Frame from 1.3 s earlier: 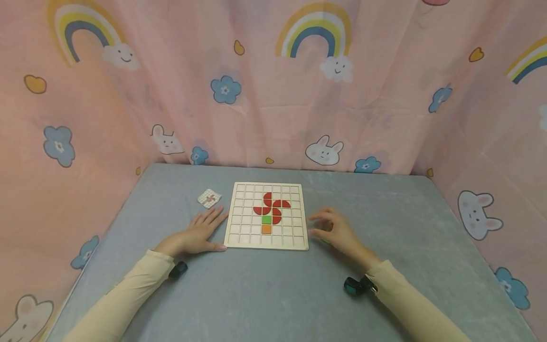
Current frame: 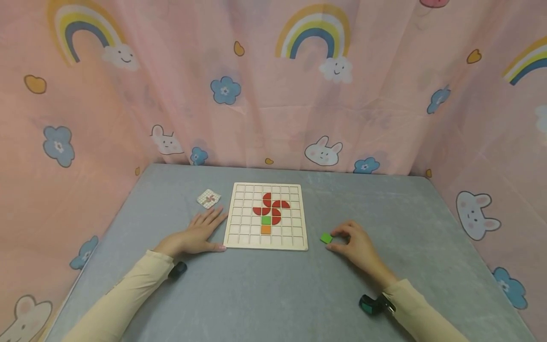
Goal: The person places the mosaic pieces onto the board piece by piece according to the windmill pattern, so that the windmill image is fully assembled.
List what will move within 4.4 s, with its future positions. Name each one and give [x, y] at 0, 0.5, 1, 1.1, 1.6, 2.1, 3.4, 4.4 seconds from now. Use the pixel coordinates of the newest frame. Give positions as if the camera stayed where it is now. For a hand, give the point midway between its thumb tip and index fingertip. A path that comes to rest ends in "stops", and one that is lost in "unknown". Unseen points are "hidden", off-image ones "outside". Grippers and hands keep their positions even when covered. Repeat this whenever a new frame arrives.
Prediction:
green square mosaic tile: [327, 238] [326, 237] [326, 237] [326, 237] [316, 232] [296, 234] [269, 240] [266, 240]
right hand: [336, 240] [337, 240] [336, 239] [336, 238] [327, 233] [306, 235] [278, 239] [276, 240]

